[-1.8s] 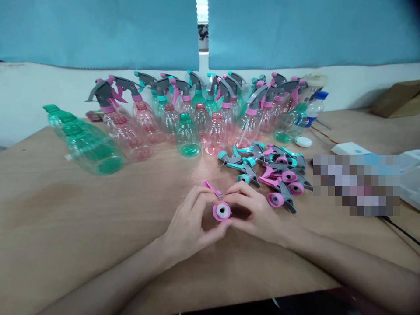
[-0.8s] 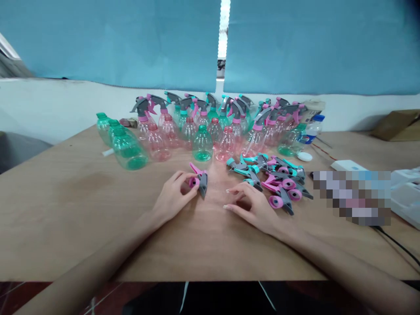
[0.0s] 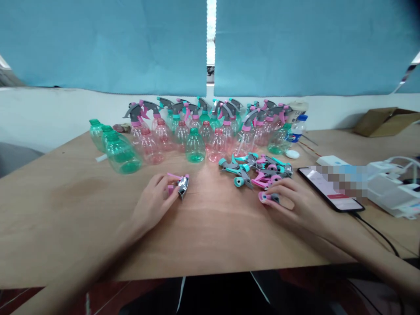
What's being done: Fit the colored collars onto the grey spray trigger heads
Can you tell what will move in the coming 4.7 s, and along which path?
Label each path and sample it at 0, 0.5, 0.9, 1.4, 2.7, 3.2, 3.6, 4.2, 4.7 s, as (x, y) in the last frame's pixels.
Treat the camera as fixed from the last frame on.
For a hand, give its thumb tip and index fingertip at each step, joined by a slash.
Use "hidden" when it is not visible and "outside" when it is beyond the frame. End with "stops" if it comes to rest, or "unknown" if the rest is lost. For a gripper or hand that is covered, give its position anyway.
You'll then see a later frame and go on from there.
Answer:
pink and grey spray trigger head: (272, 198) (267, 196) (248, 172) (211, 168) (226, 191) (228, 193) (229, 195) (234, 195) (234, 193)
white ring gasket: hidden (264, 195) (245, 168) (208, 167) (228, 191) (229, 193) (230, 194) (230, 192) (229, 190)
left hand: (179, 188)/(181, 182) (231, 199)/(235, 198) (220, 188)/(224, 185) (215, 190)/(215, 193) (222, 200)/(227, 189) (224, 200)/(230, 189) (226, 200)/(232, 193) (226, 199)/(232, 192) (226, 199)/(231, 190)
right hand: (268, 203)/(263, 198) (264, 201)/(263, 194) (243, 176)/(244, 171) (209, 172)/(210, 167) (227, 197)/(225, 189) (228, 199)/(228, 191) (229, 199)/(227, 190) (228, 197)/(228, 190) (227, 195)/(228, 189)

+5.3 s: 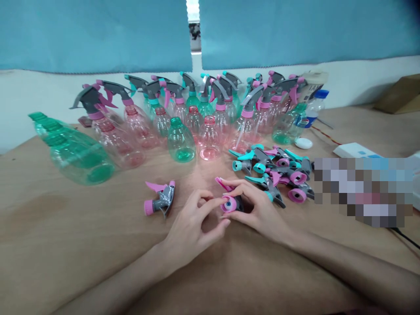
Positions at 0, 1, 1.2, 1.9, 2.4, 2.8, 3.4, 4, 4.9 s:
pink and grey spray trigger head: (233, 202) (231, 205) (232, 206) (231, 209) (232, 207) (231, 208) (231, 210) (232, 211) (234, 196)
white ring gasket: (228, 205) (227, 209) (227, 211) (227, 213) (228, 210) (225, 213) (225, 215) (223, 213) (221, 211)
left hand: (224, 220)/(228, 203) (221, 220)/(229, 206) (222, 220)/(231, 207) (219, 214)/(226, 214) (217, 217)/(229, 210) (218, 212)/(226, 214) (219, 213)/(223, 217) (222, 217)/(228, 218) (211, 207)/(215, 213)
right hand: (225, 212)/(227, 204) (224, 218)/(229, 206) (223, 220)/(227, 207) (221, 225)/(224, 209) (223, 224)/(226, 208) (221, 227)/(223, 208) (221, 230)/(222, 210) (221, 226)/(222, 210) (225, 214)/(228, 200)

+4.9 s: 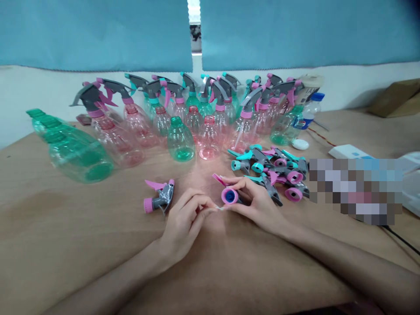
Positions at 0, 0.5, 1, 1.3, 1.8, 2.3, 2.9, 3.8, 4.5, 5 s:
pink and grey spray trigger head: (233, 194) (230, 203) (230, 203) (233, 190) (228, 198) (224, 213) (228, 210) (226, 208) (226, 204) (220, 198)
white ring gasket: (220, 208) (216, 201) (214, 205) (210, 204) (220, 211) (222, 214) (227, 213) (225, 211) (227, 207) (221, 200)
left hand: (211, 205)/(215, 210) (214, 206)/(215, 209) (209, 203)/(219, 203) (208, 200)/(215, 201) (212, 207)/(219, 202) (218, 210)/(217, 212) (224, 231)/(229, 221) (223, 224)/(226, 216) (222, 219)/(227, 207) (212, 221)/(222, 215)
right hand: (225, 212)/(228, 198) (221, 219)/(224, 202) (222, 219)/(224, 202) (226, 204)/(228, 190) (224, 211)/(223, 195) (220, 230)/(216, 207) (224, 224)/(219, 207) (225, 220)/(221, 208) (225, 216)/(222, 205) (220, 212)/(218, 200)

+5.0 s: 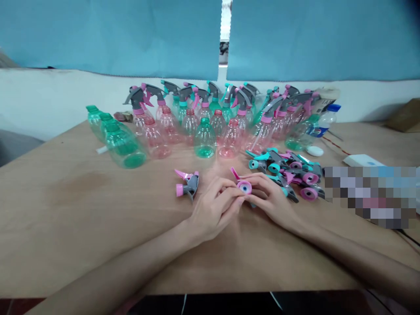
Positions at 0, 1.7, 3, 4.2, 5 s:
pink and grey spray trigger head: (243, 186) (189, 169) stops
teal and grey spray trigger head: (286, 188) (283, 188) (240, 184) (245, 188) (244, 193)
white ring gasket: hidden (282, 191) (245, 184) (246, 186) (244, 191)
left hand: (241, 199)/(248, 197) (228, 196)/(230, 198) (237, 186)/(239, 185) (241, 192)/(249, 187) (240, 194)/(243, 193)
right hand: (244, 197)/(241, 188) (269, 180)/(263, 175) (243, 194)/(240, 182) (244, 193)/(243, 183) (244, 199)/(243, 189)

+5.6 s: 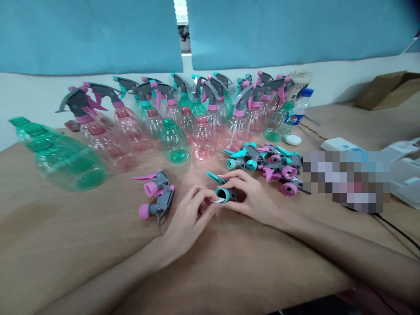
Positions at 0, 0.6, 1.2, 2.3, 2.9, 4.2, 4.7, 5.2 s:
teal and grey spray trigger head: (224, 192) (225, 192) (223, 198) (224, 199) (225, 201) (221, 205) (222, 198) (224, 191)
white ring gasket: (219, 201) (217, 199) (218, 201) (223, 201) (225, 202) (221, 207) (222, 200) (224, 194)
left hand: (217, 203)/(218, 206) (219, 206)/(215, 205) (219, 207)/(215, 204) (223, 218)/(226, 209) (224, 219)/(227, 209) (222, 217)/(226, 214) (218, 210)/(220, 200) (220, 213)/(225, 194)
right hand: (221, 204)/(219, 192) (223, 202)/(219, 192) (220, 212)/(217, 196) (222, 211)/(218, 196) (223, 214)/(217, 196) (222, 214)/(215, 201) (223, 210)/(216, 195) (223, 205)/(218, 191)

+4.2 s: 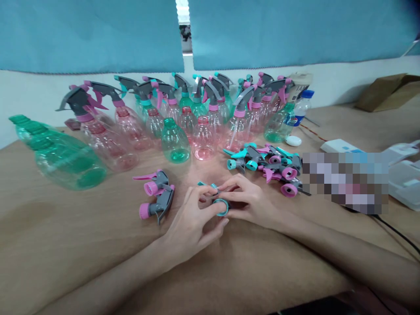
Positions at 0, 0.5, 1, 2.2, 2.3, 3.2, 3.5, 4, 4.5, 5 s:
teal and grey spray trigger head: (220, 205) (222, 198) (224, 191) (225, 189) (224, 191) (173, 192) (176, 189) stops
white ring gasket: (221, 207) (223, 200) (224, 194) (223, 195) (221, 197) (155, 204) (159, 202) hidden hidden hidden
teal and grey spray trigger head: (238, 162) (238, 162) (238, 162) (238, 162) (238, 162) (238, 162) (238, 162) (238, 162) (236, 162) (225, 176)
left hand: (222, 217)/(226, 214) (218, 210)/(220, 200) (220, 213)/(225, 194) (211, 209)/(210, 202) (209, 214)/(209, 211) (188, 241)/(188, 245) (187, 237)/(188, 242) (218, 206)/(220, 207) (236, 167)/(234, 157) (220, 187)/(229, 181)
right hand: (222, 214)/(215, 201) (223, 210)/(216, 195) (223, 206)/(218, 191) (222, 203)/(219, 191) (222, 203)/(218, 192) (169, 200)/(172, 186) (214, 182)/(214, 171) (258, 188)/(254, 169) (260, 186)/(254, 169) (254, 187)/(249, 177)

